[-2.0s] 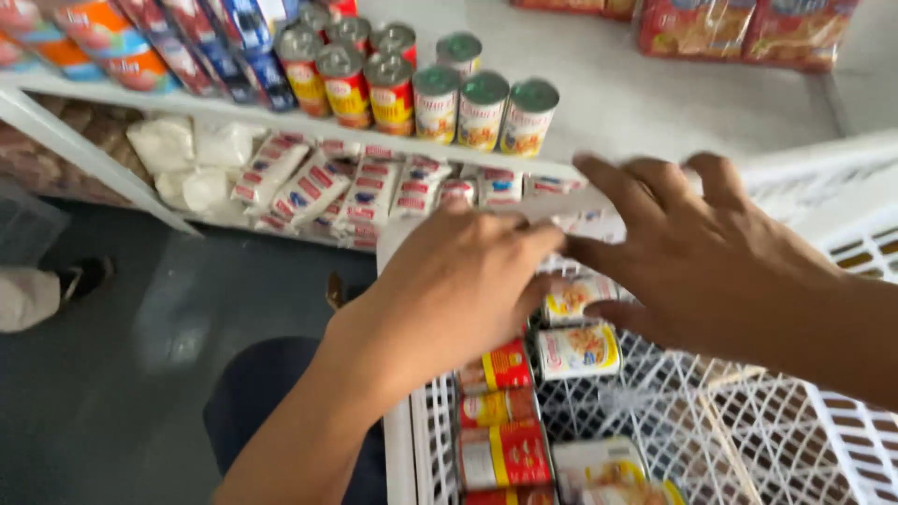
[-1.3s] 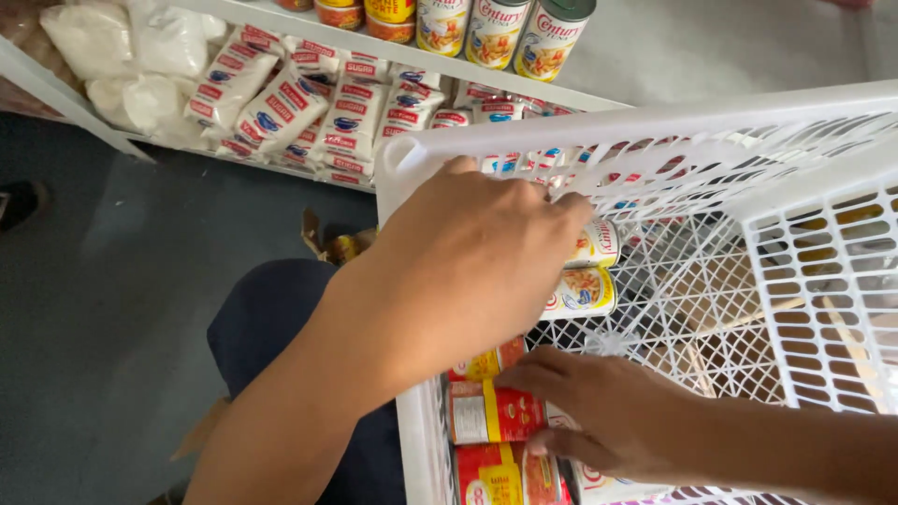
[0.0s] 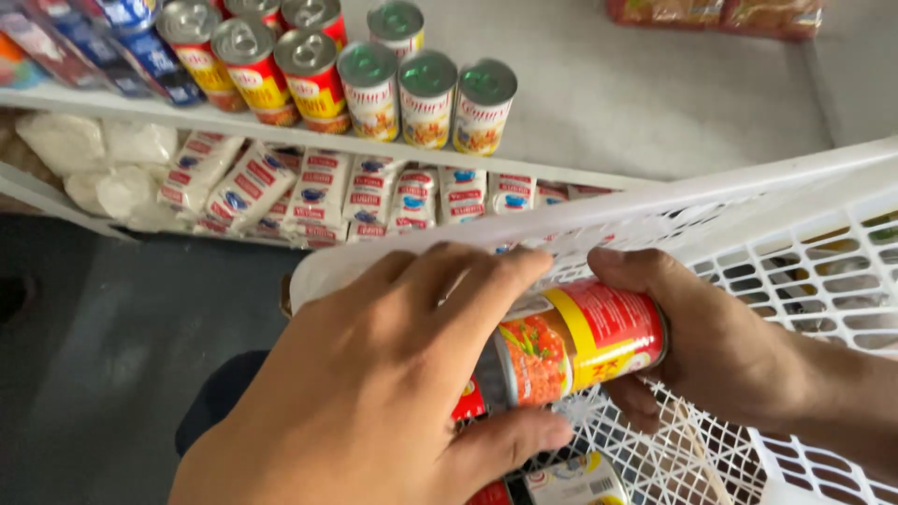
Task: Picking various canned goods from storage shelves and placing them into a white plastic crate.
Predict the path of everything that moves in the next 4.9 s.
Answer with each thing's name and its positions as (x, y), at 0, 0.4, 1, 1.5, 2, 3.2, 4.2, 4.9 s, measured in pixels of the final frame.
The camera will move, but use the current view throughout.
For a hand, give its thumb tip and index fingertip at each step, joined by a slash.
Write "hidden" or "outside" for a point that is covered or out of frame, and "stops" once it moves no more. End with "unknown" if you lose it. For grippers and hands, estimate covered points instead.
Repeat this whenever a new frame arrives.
white plastic crate: (659, 365) (659, 365) (659, 365) (659, 365) (655, 310) (649, 304) (629, 415) (630, 421)
red and yellow CDO can: (582, 341) (561, 351) (561, 351) (582, 401) outside hidden hidden hidden
left hand: (549, 429)/(532, 258) (537, 412)/(538, 265) (551, 394)/(555, 294) (581, 426)/(582, 300) outside outside (456, 450)/(481, 402) (475, 491)/(481, 468)
right hand: (605, 258)/(582, 357) (637, 255)/(548, 307) (581, 393)/(531, 297) (688, 381)/(611, 244) (624, 238)/(612, 191) (605, 228)/(596, 200) (619, 236)/(632, 187) (590, 234)/(605, 201)

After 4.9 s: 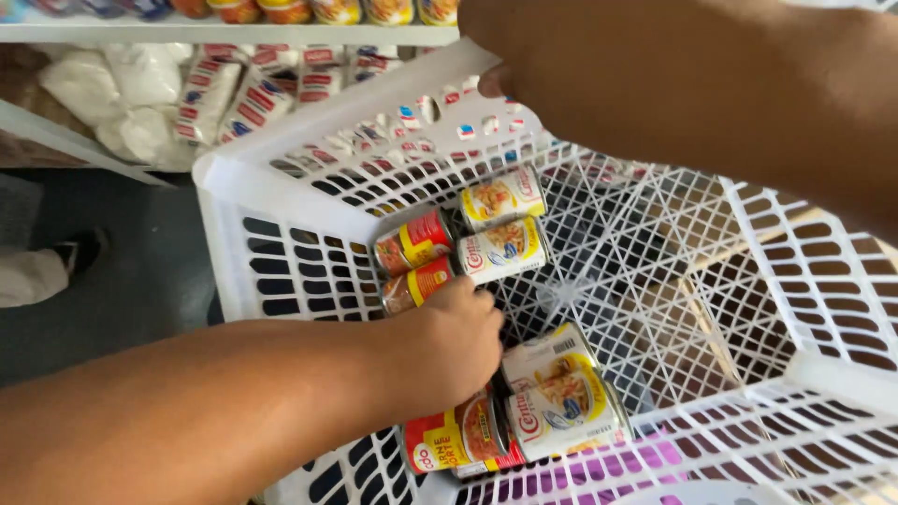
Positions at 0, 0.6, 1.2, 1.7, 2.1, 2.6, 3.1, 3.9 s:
white plastic crate: (561, 281) (599, 262) (626, 266) (477, 257) stops
red and yellow CDO can: hidden hidden (304, 187) (217, 178) (162, 81) outside outside outside
left hand: (451, 371)/(460, 354) (485, 336)/(501, 311) (324, 265)/(338, 114) (295, 161)/(290, 91) (136, 67)/(189, 3) (155, 83)/outside (97, 21)/outside outside
right hand: (508, 94)/(525, 56) (505, 93)/(503, 38) (526, 98)/(529, 26) (395, 230)/(356, 89) (325, 216)/(301, 63) outside outside outside

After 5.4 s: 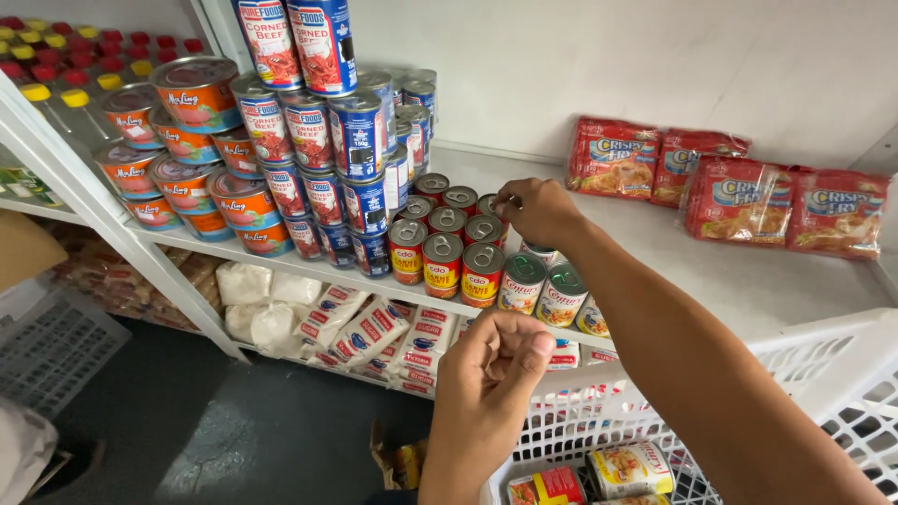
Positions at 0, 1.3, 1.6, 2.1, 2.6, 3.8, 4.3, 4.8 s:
left hand: (546, 339)/(544, 340) (567, 345)/(562, 347) (574, 361)/(566, 353) (623, 411)/(594, 418) (630, 416)/(608, 425) (622, 504)/(625, 481) (606, 502)/(614, 456) (594, 499)/(611, 448)
right hand: (499, 208)/(498, 201) (603, 297)/(594, 281) outside outside outside/(636, 497) unknown

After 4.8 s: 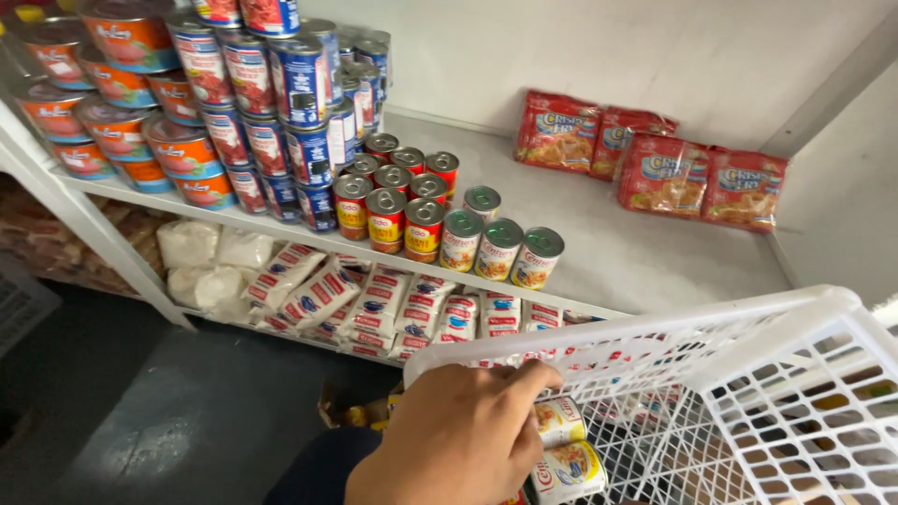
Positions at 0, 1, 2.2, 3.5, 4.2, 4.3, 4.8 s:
white Century Tuna can: hidden (527, 177) (510, 205) stops
left hand: (524, 425)/(542, 380) (506, 398)/(514, 394) (504, 379)/(519, 363) (548, 391)/(570, 369) (552, 384)/(580, 360) (550, 381)/(577, 361) (569, 384)/(599, 362)
right hand: outside/(529, 478) (521, 193)/(522, 156) (507, 190)/(503, 193) outside/(537, 480) outside/(522, 463) outside/(522, 462) outside/(565, 485)

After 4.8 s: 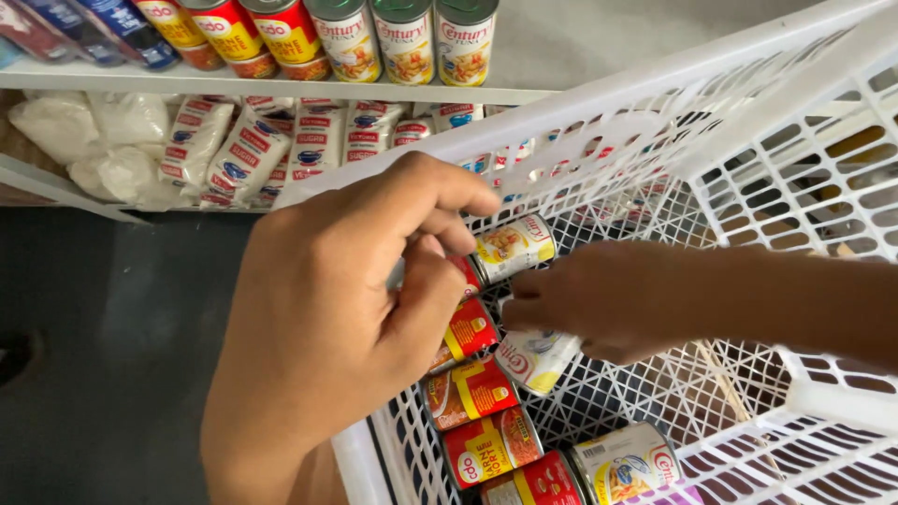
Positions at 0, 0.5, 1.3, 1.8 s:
white Century Tuna can: (514, 314) (511, 325) outside outside
left hand: (433, 238)/(472, 193) (430, 251)/(436, 204) (447, 368)/(495, 307) (380, 295)/(401, 263)
right hand: (592, 340)/(510, 324) (534, 383)/(481, 294) outside outside

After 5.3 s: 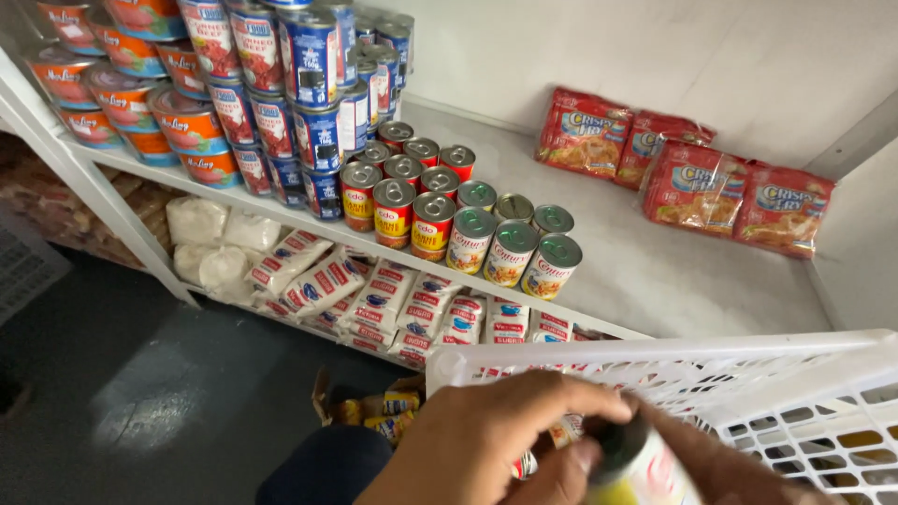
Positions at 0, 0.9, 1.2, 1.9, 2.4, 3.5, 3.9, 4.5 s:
white Century Tuna can: (638, 466) (630, 437) (634, 210) (561, 159) (493, 173) (487, 181) stops
left hand: (592, 454)/(603, 410) outside/(615, 407) (511, 382)/(494, 351) (478, 363)/(480, 355) (490, 373)/(489, 360) (489, 366)/(488, 340) (490, 369)/(489, 344) (498, 388)/(498, 370)

